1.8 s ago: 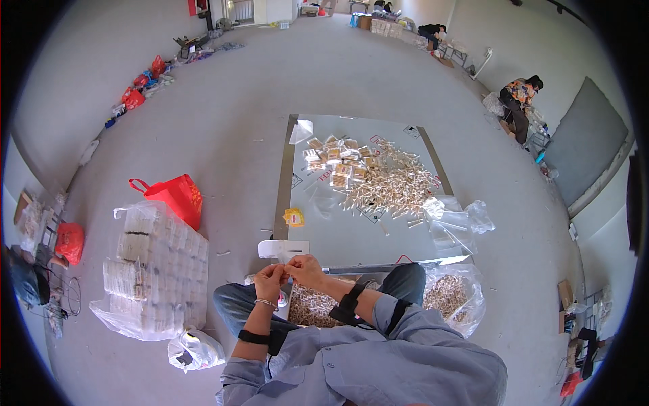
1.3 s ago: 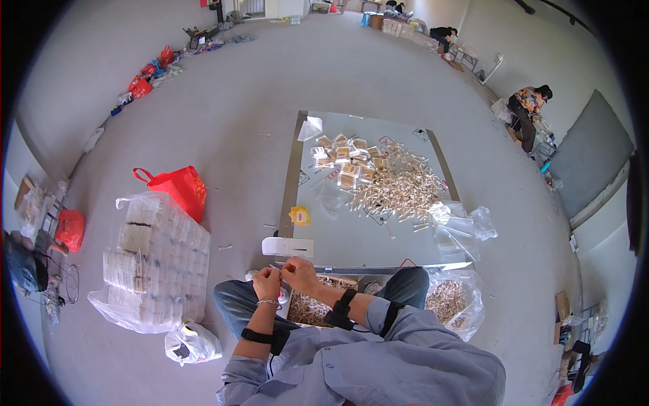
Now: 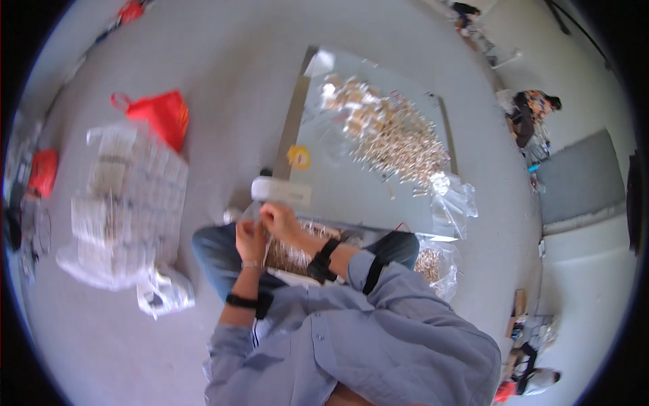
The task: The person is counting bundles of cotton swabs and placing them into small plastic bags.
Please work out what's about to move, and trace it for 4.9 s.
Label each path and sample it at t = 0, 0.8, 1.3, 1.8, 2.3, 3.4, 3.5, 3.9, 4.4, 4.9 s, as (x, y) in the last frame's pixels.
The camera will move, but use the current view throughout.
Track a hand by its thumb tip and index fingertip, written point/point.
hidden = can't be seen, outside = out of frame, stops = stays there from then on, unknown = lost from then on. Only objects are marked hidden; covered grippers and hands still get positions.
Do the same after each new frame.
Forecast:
small clear plastic bag: (253, 212) (245, 188) (250, 190) (242, 181) (248, 187) (245, 184) (244, 185) (246, 186) (245, 184) (251, 192)
left hand: (261, 223)/(253, 224) (253, 195)/(249, 196) (261, 196)/(258, 196) (250, 191)/(248, 195) (259, 196)/(260, 197) (250, 185)/(239, 188) (249, 184)/(240, 187) (246, 186)/(243, 187) (245, 186)/(244, 187) (259, 196)/(258, 196)
right hand: (263, 215)/(264, 213) (254, 183)/(253, 183) (261, 182)/(261, 181) (262, 178)/(262, 179) (264, 180)/(263, 180) (253, 174)/(255, 172) (252, 175)/(253, 174) (250, 177)/(252, 174) (249, 177)/(248, 175) (260, 184)/(257, 183)

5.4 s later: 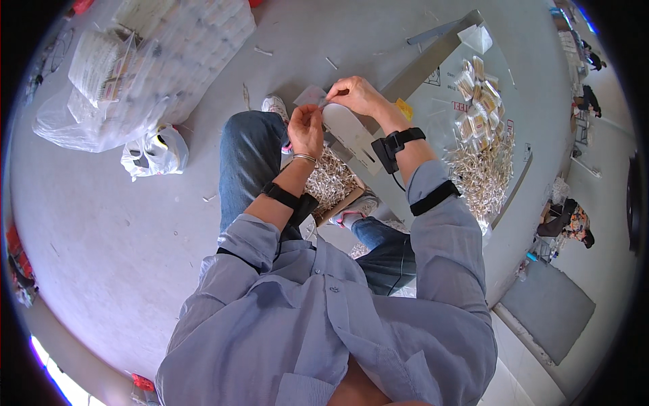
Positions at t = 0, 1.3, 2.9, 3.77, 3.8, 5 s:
small clear plastic bag: (311, 98) (324, 99) (315, 98) (329, 111) stops
left hand: (317, 111)/(315, 109) (320, 111)/(314, 111) (315, 111)/(298, 95) (344, 152)/(357, 116) (344, 153)/(357, 116) unknown
right hand: (333, 102)/(329, 100) (348, 104)/(346, 102) (405, 181)/(420, 179) (433, 162)/(446, 158) (433, 162)/(445, 159) (402, 188)/(415, 182)

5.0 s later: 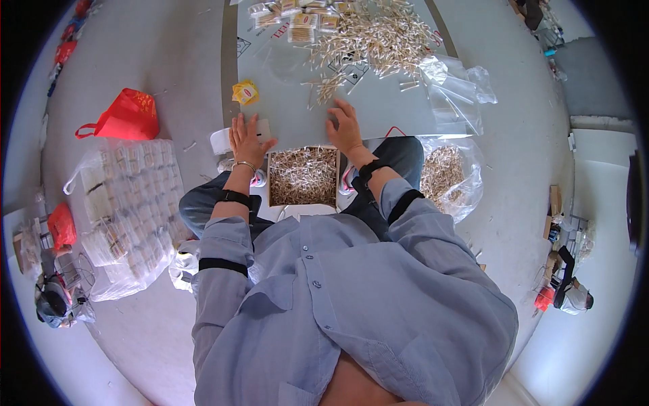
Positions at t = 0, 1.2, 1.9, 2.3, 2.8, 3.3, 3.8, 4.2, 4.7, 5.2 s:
small bunch of cotton swabs: (327, 92) (331, 88) (320, 97) (314, 93) (301, 111) (305, 116) (303, 115) (299, 116) (291, 121) (291, 121)
right hand: (329, 122)/(330, 107) (324, 94)/(333, 82) (323, 105)/(321, 95) (321, 96)/(319, 91) (316, 110)/(311, 102) (322, 121)/(317, 112) (316, 112)/(315, 110) (313, 113)/(312, 112) (300, 103)/(300, 102) (331, 95)/(336, 96)

